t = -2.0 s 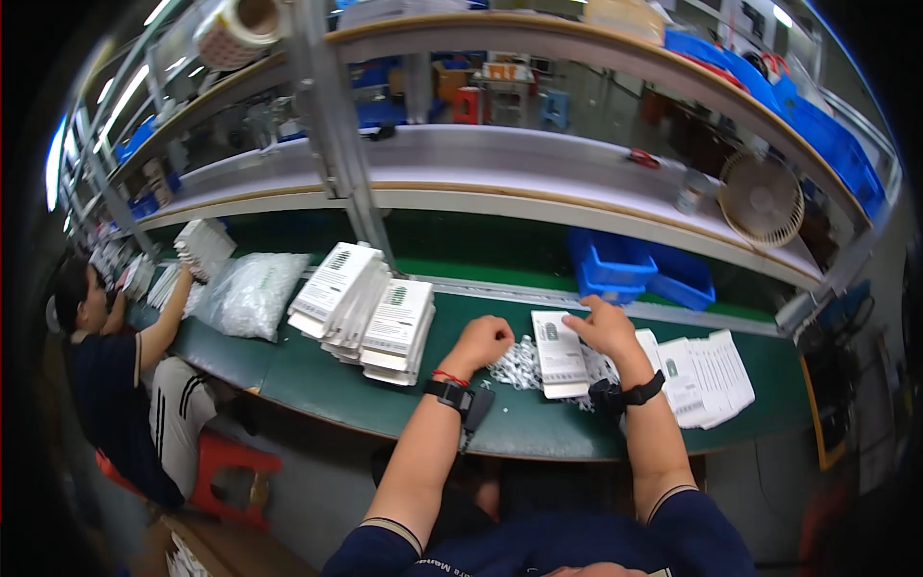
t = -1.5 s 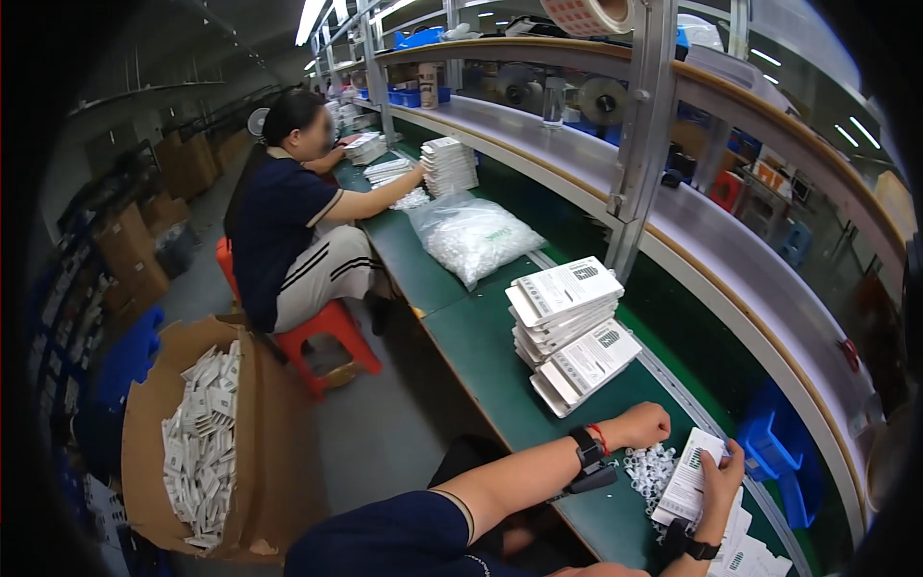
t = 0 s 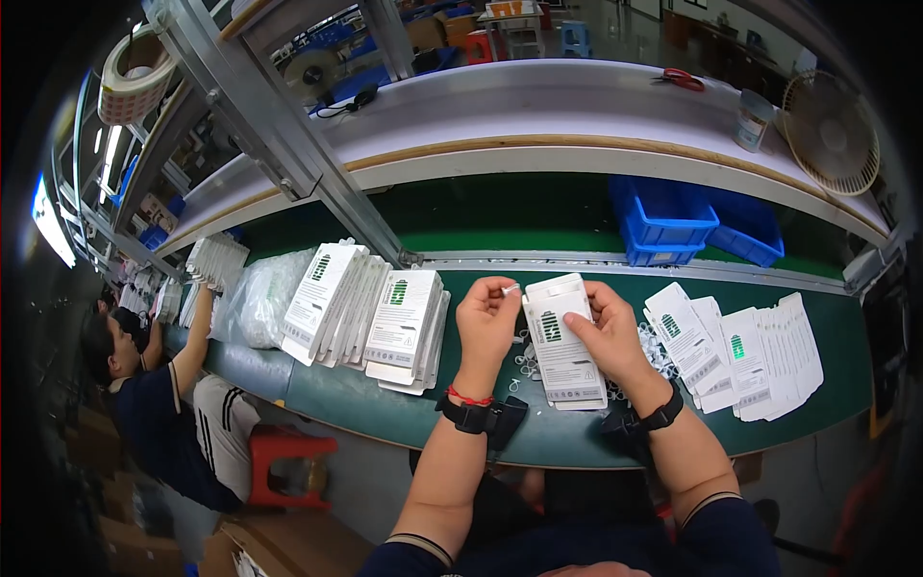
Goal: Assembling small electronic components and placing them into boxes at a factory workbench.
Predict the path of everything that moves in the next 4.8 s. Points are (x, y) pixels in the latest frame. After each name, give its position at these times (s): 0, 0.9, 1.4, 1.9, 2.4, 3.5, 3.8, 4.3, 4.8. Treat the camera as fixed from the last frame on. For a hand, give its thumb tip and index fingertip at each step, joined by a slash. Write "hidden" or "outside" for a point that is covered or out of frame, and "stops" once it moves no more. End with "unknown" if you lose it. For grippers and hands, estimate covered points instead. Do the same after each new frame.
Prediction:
white battery carton with green logo: (565, 342) (562, 303) (542, 304) (541, 311) (538, 313) (549, 302) (542, 300) (491, 291) (397, 314)
small white plastic hang hook: (509, 290) hidden hidden hidden hidden hidden hidden (533, 241) hidden
left hand: (520, 294)/(519, 285) (577, 331)/(529, 253) (560, 327)/(528, 247) (557, 333)/(546, 266) (559, 331)/(571, 278) (567, 322)/(538, 255) (560, 317)/(526, 251) (523, 313)/(454, 263) (449, 323)/(415, 296)
right hand: (566, 318)/(567, 293) (611, 294)/(616, 277) (601, 295)/(594, 277) (593, 307)/(582, 270) (588, 307)/(584, 292) (617, 288)/(610, 263) (597, 306)/(599, 262) (606, 288)/(618, 239) (633, 275)/(634, 258)

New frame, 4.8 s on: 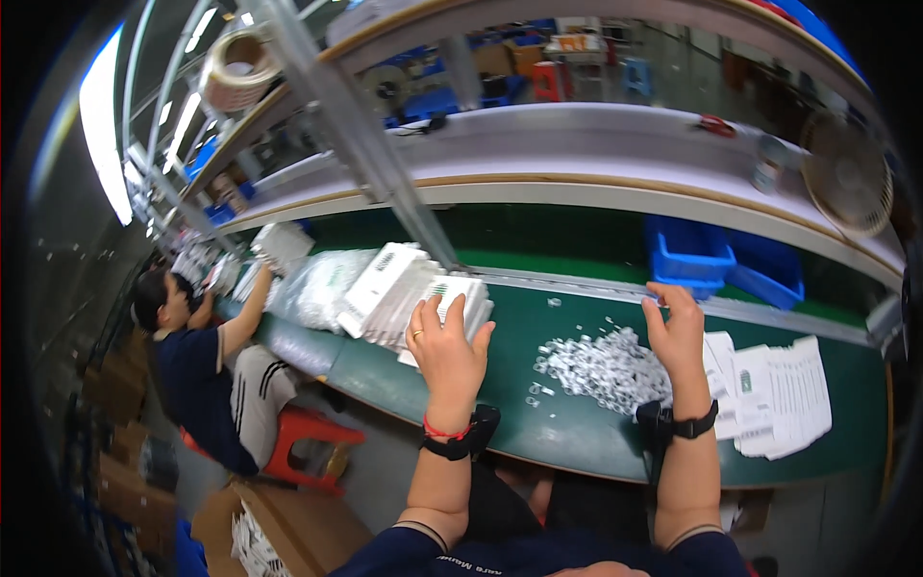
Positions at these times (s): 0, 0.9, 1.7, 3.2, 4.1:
white battery carton with green logo: (717, 375) (692, 364) (626, 357) (598, 370) (584, 379)
left hand: (487, 328)/(462, 300) (548, 318)/(553, 313) (573, 305)/(580, 296) (590, 330)/(586, 331) (584, 328)/(583, 332)
right hand: (651, 305)/(654, 291) (693, 367)/(714, 343) (642, 329)/(652, 294) (601, 353)/(604, 326) (583, 361)/(587, 325)

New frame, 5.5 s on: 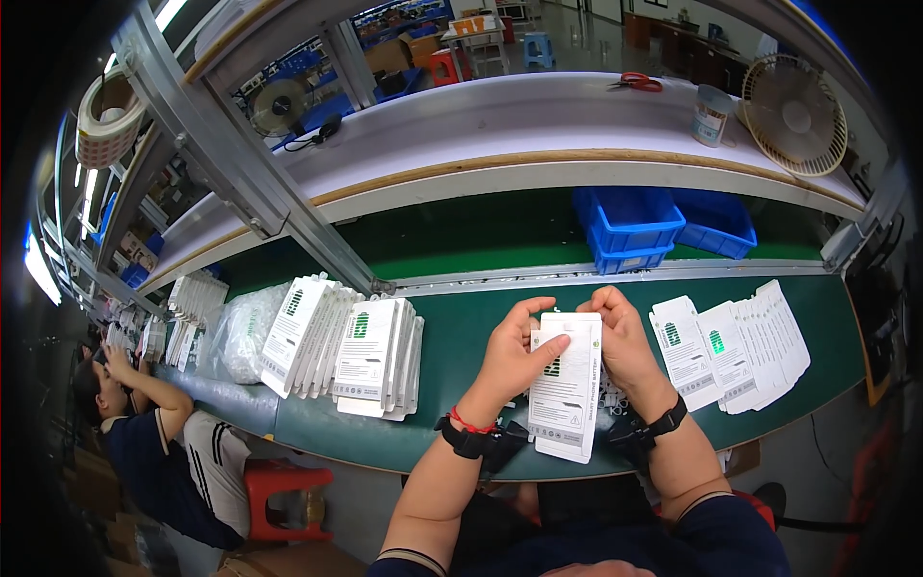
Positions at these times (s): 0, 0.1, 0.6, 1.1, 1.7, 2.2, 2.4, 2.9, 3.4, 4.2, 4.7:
white battery carton with green logo: (564, 384) (564, 383) (524, 333) (519, 347) (523, 352) (536, 329) (546, 320) (546, 323) (559, 320) (523, 324) (520, 332)
left hand: (566, 342)/(554, 305) (561, 340)/(550, 304) (471, 299)/(492, 274) (458, 353)/(539, 286) (479, 340)/(547, 294) (510, 311)/(538, 311) (528, 314)/(548, 329) (533, 317)/(552, 329) (552, 335)/(529, 293) (559, 352)/(535, 277) (550, 355)/(540, 283)
right hand: (579, 321)/(587, 310) (578, 319)/(583, 308) (555, 341)/(549, 352) (547, 353)/(538, 362) (539, 368)/(540, 368) (555, 345)/(547, 347) (565, 331)/(553, 335) (572, 323)/(558, 342) (585, 308)/(573, 324) (568, 322)/(552, 300) (555, 339)/(548, 307)

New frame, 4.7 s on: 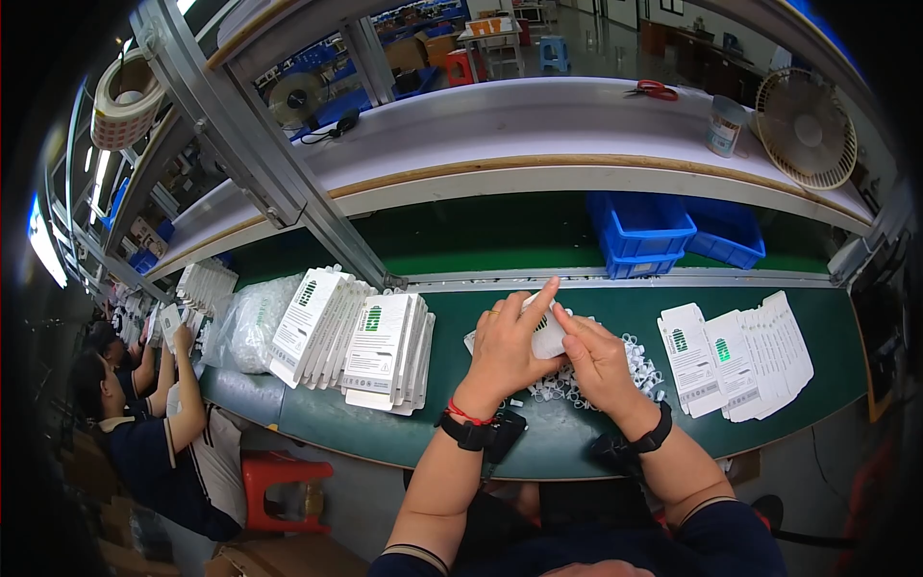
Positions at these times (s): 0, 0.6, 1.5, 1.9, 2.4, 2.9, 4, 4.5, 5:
white battery carton with green logo: (531, 332) (552, 323) (543, 312) (542, 311) (379, 342) (368, 346) stops
white battery carton with green logo: (692, 356) (692, 356) (692, 356) (692, 356) (692, 356) (695, 339) (684, 315) (599, 362) (595, 369)
left hand: (559, 356)/(554, 284) (566, 366)/(546, 285) (562, 350)/(531, 280) (565, 347)/(521, 279) (419, 335)/(379, 313) (538, 345)/(540, 328) (546, 327)/(545, 314) (557, 338)/(557, 329) (563, 344)/(559, 337)
right hand: (566, 339)/(560, 308) (601, 310)/(601, 309) (582, 330)/(582, 289) (602, 312)/(626, 254) (688, 317)/(707, 296) (664, 343)/(687, 306) (691, 281)/(693, 255) (575, 338)/(575, 331) (576, 343)/(577, 340)

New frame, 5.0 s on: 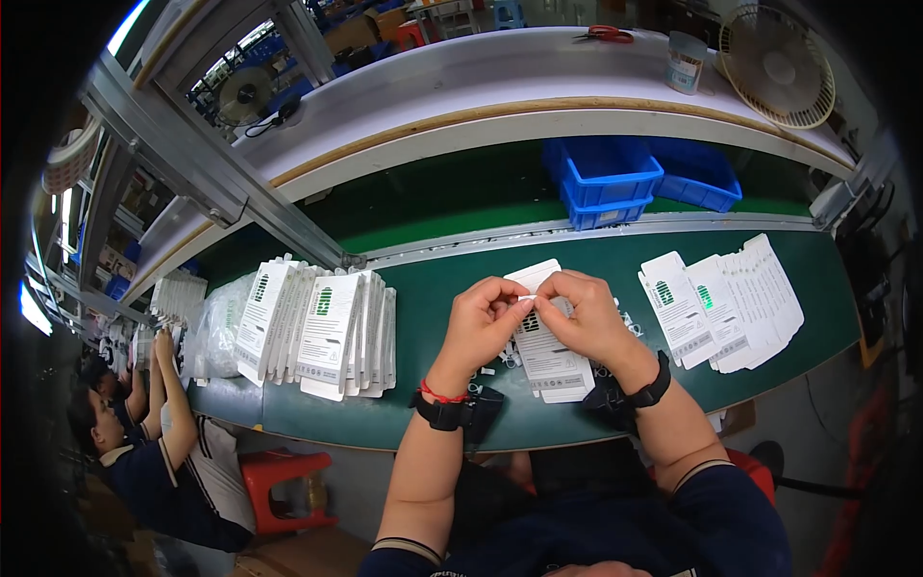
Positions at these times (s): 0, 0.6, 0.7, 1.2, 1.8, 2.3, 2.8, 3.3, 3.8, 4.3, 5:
white battery carton with green logo: (549, 335) (521, 345) (522, 346) (519, 350) (547, 356) (549, 359) (506, 311) (504, 315) (467, 331) (442, 412) (396, 388)
left hand: (530, 306)/(525, 298) (508, 293)/(507, 292) (508, 293)/(506, 292) (508, 289)/(505, 295) (521, 302)/(520, 300) (546, 320)/(530, 272) (481, 277)/(448, 251) (445, 314)/(510, 256) (459, 311)/(525, 271) (519, 299)/(564, 295) (472, 287)/(517, 254)
right hand: (543, 304)/(544, 300) (529, 319)/(520, 300) (529, 322)/(518, 300) (523, 321)/(508, 290) (533, 300)/(524, 298) (545, 293)/(548, 281) (537, 287)/(520, 302) (518, 316)/(503, 321) (535, 310)/(530, 281) (561, 293)/(549, 269) (546, 290)/(548, 299)

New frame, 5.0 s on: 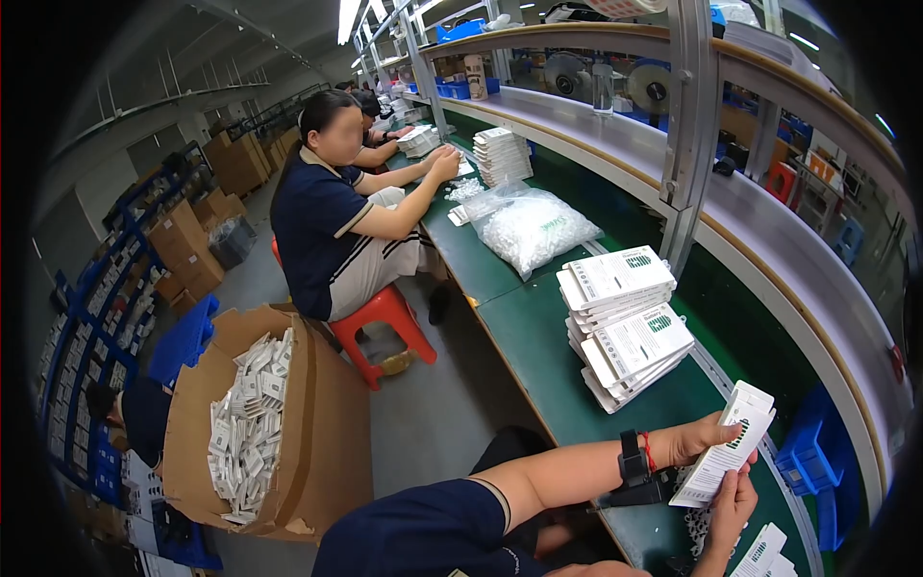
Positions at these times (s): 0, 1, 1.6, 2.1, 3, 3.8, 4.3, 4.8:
white battery carton with green logo: (725, 444) (742, 453) (741, 469) (721, 449) (716, 442) (730, 454) (730, 435) (701, 356)
left hand: (741, 429)/(759, 437) (750, 438)/(747, 460) (731, 470)/(733, 446) (719, 490)/(764, 423) (714, 479)/(761, 416) (707, 488)/(752, 431) (713, 462)/(747, 410) (704, 399)/(701, 315)
right hand: (737, 472)/(727, 477) (748, 477)/(727, 478) (767, 476)/(749, 477) (725, 474)/(702, 486) (732, 475)/(748, 448) (755, 475)/(755, 471) (732, 471)/(764, 446) unknown

